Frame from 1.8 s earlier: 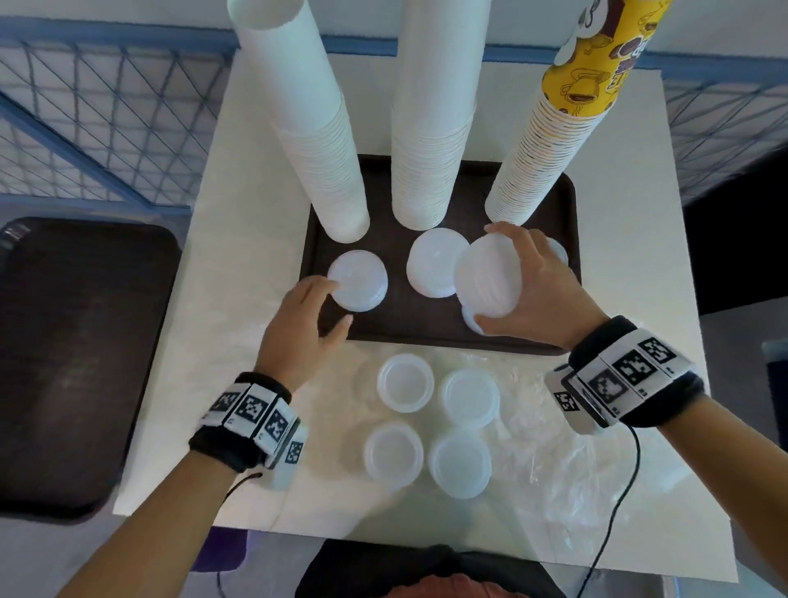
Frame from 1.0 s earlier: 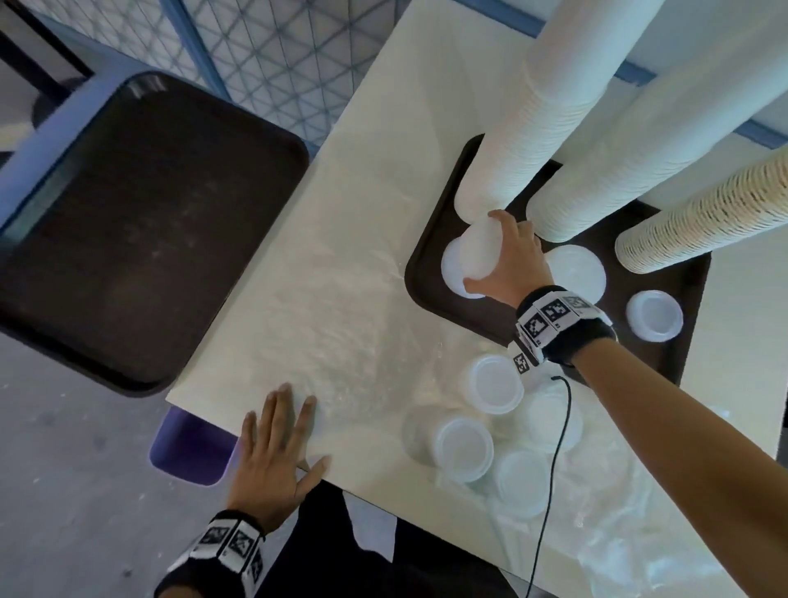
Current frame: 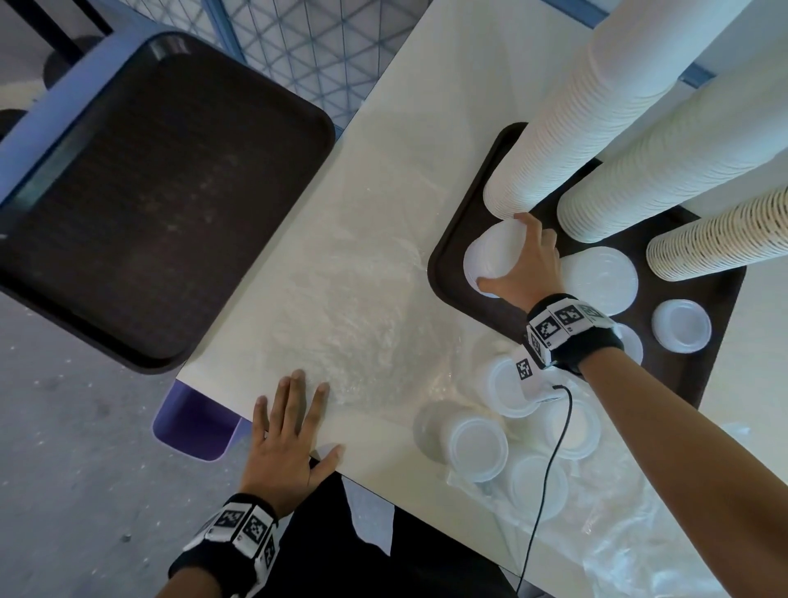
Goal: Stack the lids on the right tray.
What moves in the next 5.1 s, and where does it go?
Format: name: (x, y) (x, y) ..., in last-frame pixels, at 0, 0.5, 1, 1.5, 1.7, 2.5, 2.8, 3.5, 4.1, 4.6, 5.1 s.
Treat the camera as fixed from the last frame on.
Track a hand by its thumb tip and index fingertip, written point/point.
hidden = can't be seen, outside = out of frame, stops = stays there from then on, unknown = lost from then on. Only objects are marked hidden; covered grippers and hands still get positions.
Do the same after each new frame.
stack of small translucent lids: (475, 448) (475, 448) (475, 448) (475, 448) (475, 448) (475, 448) (475, 448) (475, 448) (475, 448) (466, 460) (464, 461)
stack of small translucent lids: (537, 485) (537, 485) (537, 485) (537, 485) (537, 485) (537, 485) (537, 485) (537, 485) (537, 485) (520, 493) (517, 495)
left hand: (342, 439)/(319, 389) (342, 438)/(319, 385) (342, 439)/(319, 388) (342, 437)/(320, 386) (342, 438)/(320, 385) (343, 438)/(319, 387) (348, 439)/(323, 381) (482, 512)/(491, 433) (458, 481)/(486, 420) (446, 481)/(485, 429) (442, 487)/(480, 435)
right hand: (477, 283)/(515, 219) (473, 284)/(510, 220) (463, 286)/(504, 217) (476, 286)/(500, 203) (482, 288)/(491, 214) (471, 289)/(499, 202) (508, 268)/(538, 202) (529, 589)/(542, 489) (515, 518)/(533, 452) (509, 521)/(523, 452) (500, 523)/(522, 458)

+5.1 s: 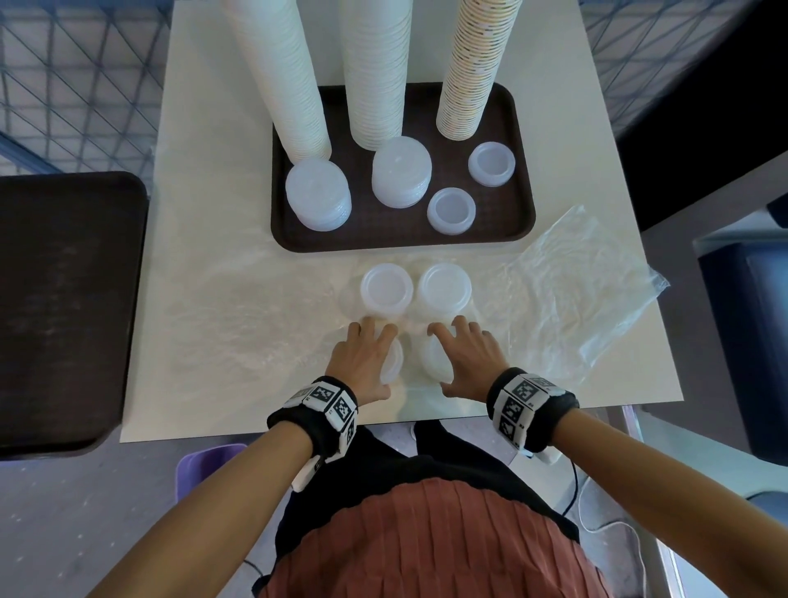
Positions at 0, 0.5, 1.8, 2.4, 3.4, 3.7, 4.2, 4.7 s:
stack of small translucent lids: (387, 358) (378, 360) (344, 325) (337, 326) (335, 315) (405, 225) (508, 129) (508, 144)
stack of small translucent lids: (437, 355) (455, 355) (484, 157) (481, 159) (483, 158) (487, 170) stops
left hand: (382, 388)/(390, 332) (379, 390)/(377, 332) (368, 347)/(328, 298) (362, 347)/(321, 299) (360, 340)/(322, 289) (423, 256)/(397, 193) (508, 163)/(501, 109) (501, 172)/(505, 122)
right hand: (441, 385)/(432, 329) (455, 386)/(450, 326) (485, 182)/(491, 132) (480, 186)/(485, 136) (473, 184)/(496, 112) (524, 204)/(555, 147) (534, 350)/(550, 300) (530, 363)/(544, 318)

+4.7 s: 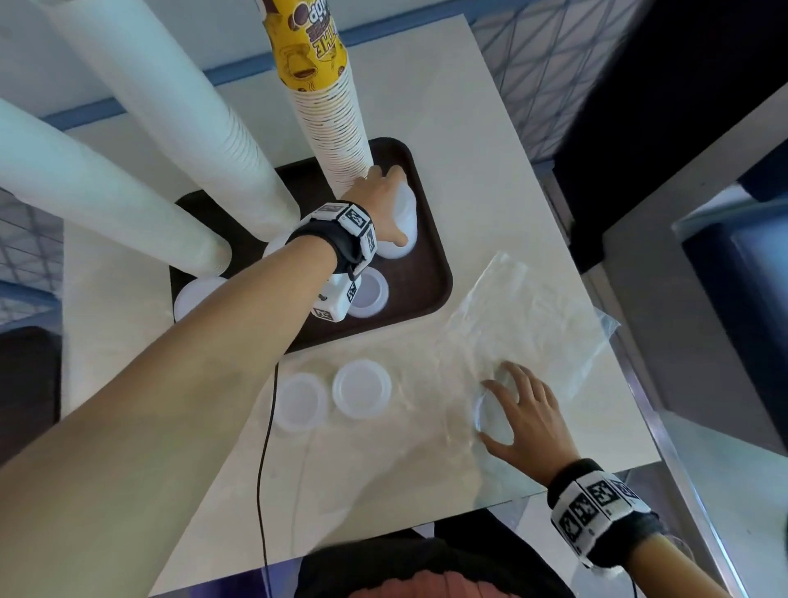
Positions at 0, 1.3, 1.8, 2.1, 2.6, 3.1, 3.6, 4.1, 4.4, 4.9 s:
stack of small translucent lids: (300, 402) (300, 402) (300, 402) (311, 402) (307, 401) (273, 399) (239, 439) (237, 439) (244, 427) (301, 315)
stack of small translucent lids: (362, 388) (362, 388) (362, 388) (354, 391) (350, 385) (365, 327) (341, 291) (336, 293) (333, 296) (340, 295)
left hand: (400, 244)/(394, 187) (329, 332)/(320, 297) (326, 429)/(307, 364) (321, 431)/(309, 371) (323, 433)/(304, 373) (305, 423)/(266, 367) (276, 462)/(237, 400) (273, 462)/(233, 401) (278, 451)/(241, 388) (325, 343)/(290, 278)
right hand: (478, 445)/(485, 390) (444, 408)/(452, 374) (351, 423)/(345, 355) (353, 422)/(351, 356) (350, 418)/(353, 355) (360, 358)/(375, 292) (346, 319)/(355, 260) (345, 321)/(349, 264) (342, 324)/(345, 253) (425, 399)/(442, 344)

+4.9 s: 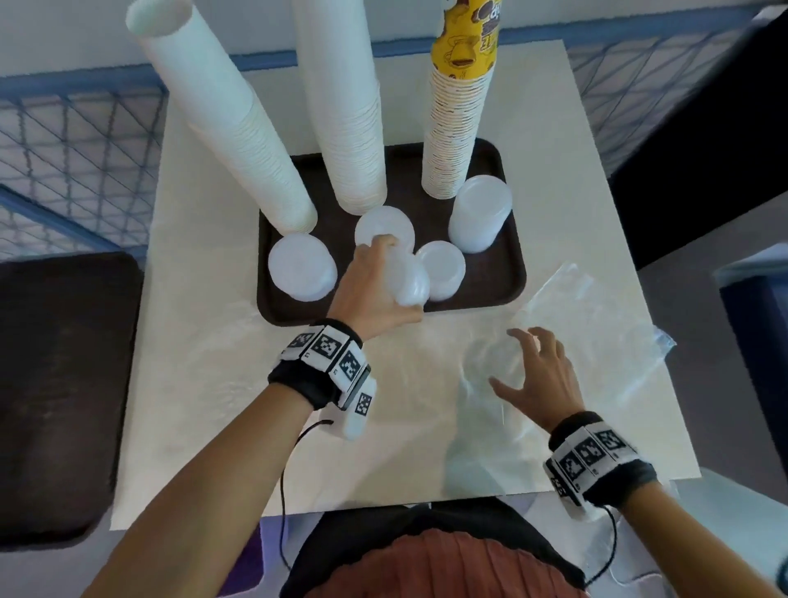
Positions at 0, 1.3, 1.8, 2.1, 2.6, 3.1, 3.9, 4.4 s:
stack of small translucent lids: (408, 279) (461, 259) (460, 259) (458, 259) (452, 257) (458, 256) (494, 254) (495, 255)
left hand: (420, 310)/(396, 245) (465, 290)/(451, 222) (472, 271)/(442, 226) (473, 263)/(436, 221) (451, 254)/(420, 229) (455, 254)/(428, 232) (479, 235)/(453, 232) (483, 200)/(462, 193)
right hand: (489, 382)/(510, 335) (503, 433)/(523, 389) (512, 422)/(526, 381) (523, 414)/(534, 379) (548, 215)/(550, 205) (485, 203)/(492, 179) (488, 197)/(497, 161) (485, 234)/(487, 193)

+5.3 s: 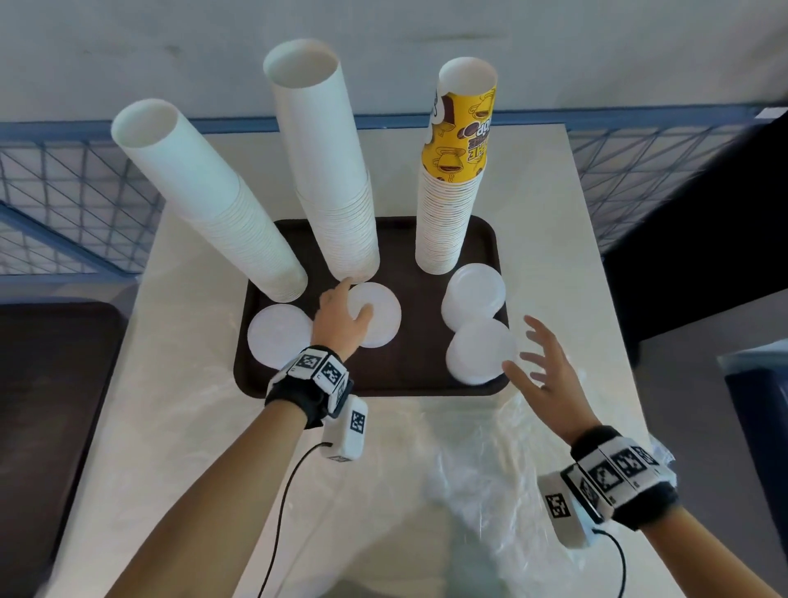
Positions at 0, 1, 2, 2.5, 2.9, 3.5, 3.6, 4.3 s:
stack of large white lids: (278, 335) (282, 329) (369, 352) (397, 351) (397, 351) (410, 350) (412, 350) (419, 351)
stack of large white lids: (372, 314) (411, 299) (411, 299) (411, 299) (414, 293) stops
left hand: (369, 306)/(349, 279) (306, 317)/(292, 298) (362, 344)/(348, 333) (383, 340)/(377, 337) (410, 286)/(389, 272) (411, 288)/(401, 272) (411, 288)/(401, 273) (417, 283)/(401, 274)
right hand: (503, 365)/(525, 317) (455, 443)/(452, 422) (375, 359)/(397, 338) (390, 405)/(398, 372) (370, 418)/(387, 368) (389, 395)/(377, 359) (394, 393)/(381, 358) (405, 398)/(386, 359)

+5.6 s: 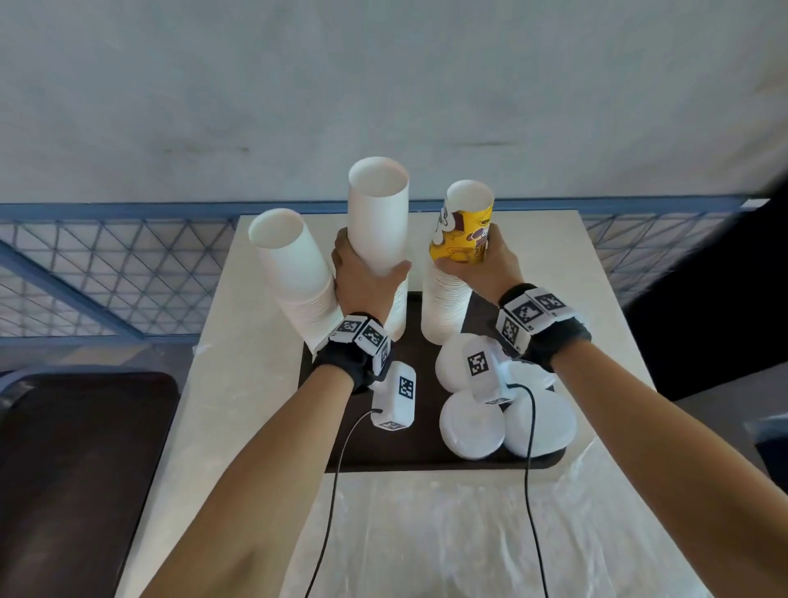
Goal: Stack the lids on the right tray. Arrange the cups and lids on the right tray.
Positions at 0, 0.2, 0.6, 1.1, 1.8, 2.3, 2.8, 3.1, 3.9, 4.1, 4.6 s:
shorter stack of white paper cups: (302, 284) (302, 284) (302, 284) (306, 289) (300, 400) stops
tall stack of white paper cups: (378, 244) (378, 243) (374, 250) (374, 250) (374, 250) (374, 250) (374, 250) (373, 251) (345, 294) stops
stack of yellow printed paper cups: (456, 259) (444, 260) (441, 264) (417, 304) (389, 385) (391, 385) (388, 393) (389, 397) (392, 392) stops
left hand: (408, 263)/(348, 230) (410, 263)/(344, 233) (355, 374)/(327, 345) (339, 313)/(291, 278) (329, 442)/(299, 365) (325, 452)/(299, 371) (272, 300)/(270, 249) (369, 247)/(366, 186) (334, 323)/(343, 281) (330, 331)/(350, 284) (314, 303)/(323, 278)
right hand: (436, 260)/(467, 234) (423, 260)/(455, 235) (417, 264)/(444, 238) (389, 320)/(414, 286) (354, 420)/(377, 369) (355, 421)/(383, 370) (351, 428)/(382, 368) (352, 430)/(388, 364) (353, 429)/(384, 371) (357, 426)/(385, 371) (357, 425)/(391, 360)

